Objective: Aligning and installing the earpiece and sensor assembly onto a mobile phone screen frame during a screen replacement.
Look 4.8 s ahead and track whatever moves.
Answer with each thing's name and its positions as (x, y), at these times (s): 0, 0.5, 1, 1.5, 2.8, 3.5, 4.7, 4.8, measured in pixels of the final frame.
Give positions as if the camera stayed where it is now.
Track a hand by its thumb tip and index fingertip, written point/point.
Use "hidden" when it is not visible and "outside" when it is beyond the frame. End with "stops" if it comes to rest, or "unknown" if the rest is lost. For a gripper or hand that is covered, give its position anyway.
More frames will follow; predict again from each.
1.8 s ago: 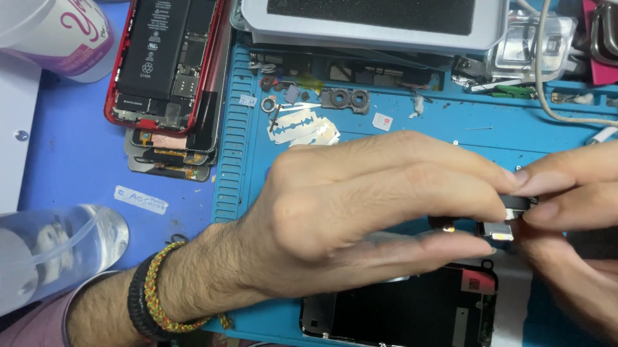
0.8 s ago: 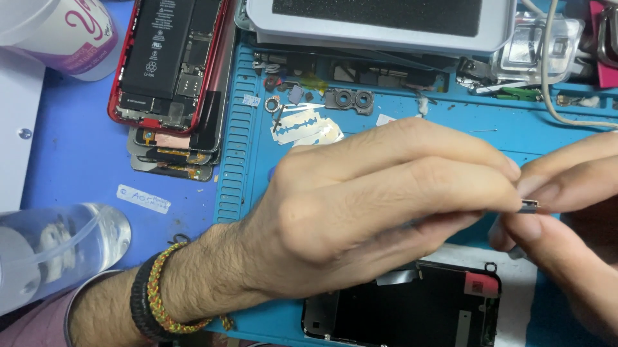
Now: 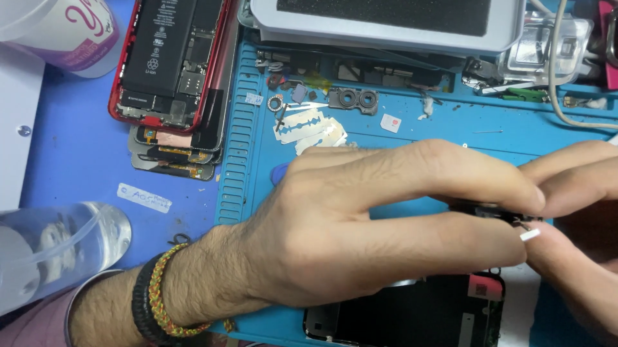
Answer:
black earpiece and sensor flex assembly: (494, 213) (500, 221) (498, 213) (498, 214) (467, 102) hidden (458, 155) (479, 171)
left hand: (487, 223)/(503, 200) (483, 214)/(498, 193) (480, 213)/(498, 192) (479, 212)/(492, 188) (403, 164)/(404, 132) (409, 114)/(400, 71) (451, 160)/(456, 121) (468, 170)/(476, 133)
right hand: (523, 229)/(531, 204) (520, 233)/(524, 209) (526, 232)/(531, 205) (523, 228)/(529, 202) (508, 200)/(507, 185) (404, 181)/(395, 182) unknown

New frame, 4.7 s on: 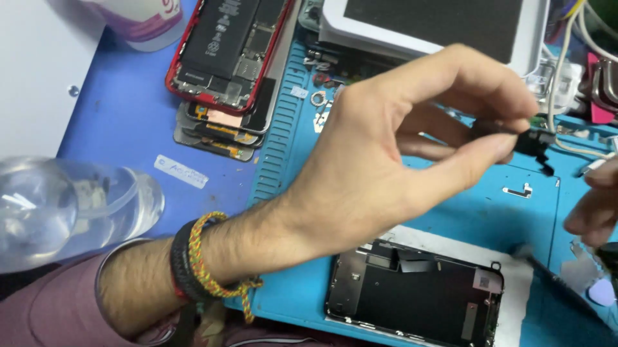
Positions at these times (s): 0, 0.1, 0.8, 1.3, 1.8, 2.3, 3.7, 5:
black earpiece and sensor flex assembly: (519, 141) (532, 155) (530, 202) (534, 217) (529, 211) (527, 211) (502, 192) (498, 195)
left hand: (509, 147)/(525, 113) (520, 156)/(536, 124) (514, 186)/(535, 174) (515, 170)/(534, 163) (529, 181)/(548, 182) (519, 179)/(540, 181) (504, 164)/(517, 165) (494, 179)/(515, 173)

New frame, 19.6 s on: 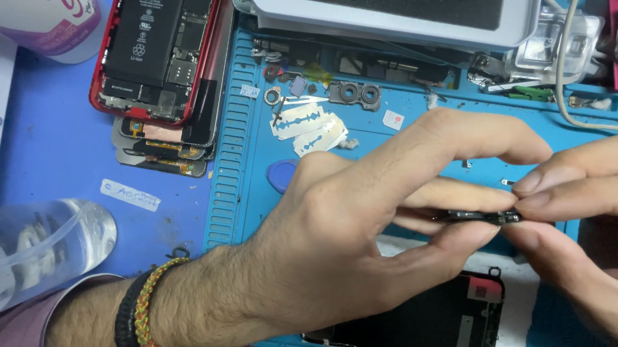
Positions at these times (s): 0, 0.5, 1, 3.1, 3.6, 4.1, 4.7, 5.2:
black earpiece and sensor flex assembly: (483, 217) (485, 220) (489, 213) (483, 192) (505, 211) (509, 235) (524, 251) (530, 256)
black phone screen panel: (406, 310) (406, 310) (406, 310) (406, 310) (406, 310) (406, 310) outside outside
left hand: (485, 212)/(503, 200) (486, 199)/(502, 189) (488, 212)/(502, 202) (427, 261)/(426, 257) (452, 262)/(451, 259) (477, 274)/(476, 271) (510, 286)/(511, 283) (522, 281)/(519, 279)
right hand: (525, 228)/(521, 197) (529, 236)/(516, 209) (526, 228)/(519, 207) unknown

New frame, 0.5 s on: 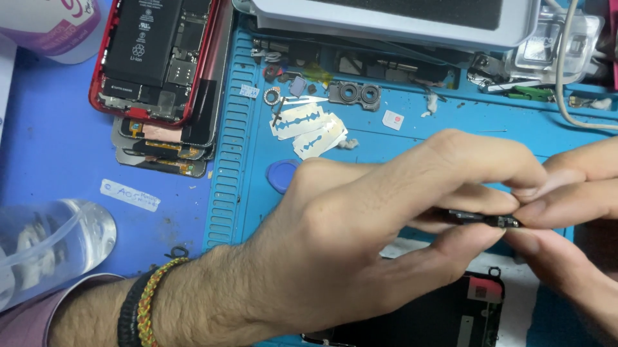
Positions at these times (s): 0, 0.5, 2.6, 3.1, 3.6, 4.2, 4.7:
black earpiece and sensor flex assembly: (485, 219) (489, 213) (484, 191) (505, 210) (509, 234) (524, 250) (530, 255)
black phone screen panel: (406, 310) (406, 310) (406, 310) (406, 310) (406, 310) outside outside
left hand: (486, 198)/(503, 187) (489, 211)/(502, 201) (427, 260)/(426, 257) (452, 262)/(451, 258) (477, 273)/(476, 270) (510, 285)/(511, 282) (522, 280)/(519, 278)

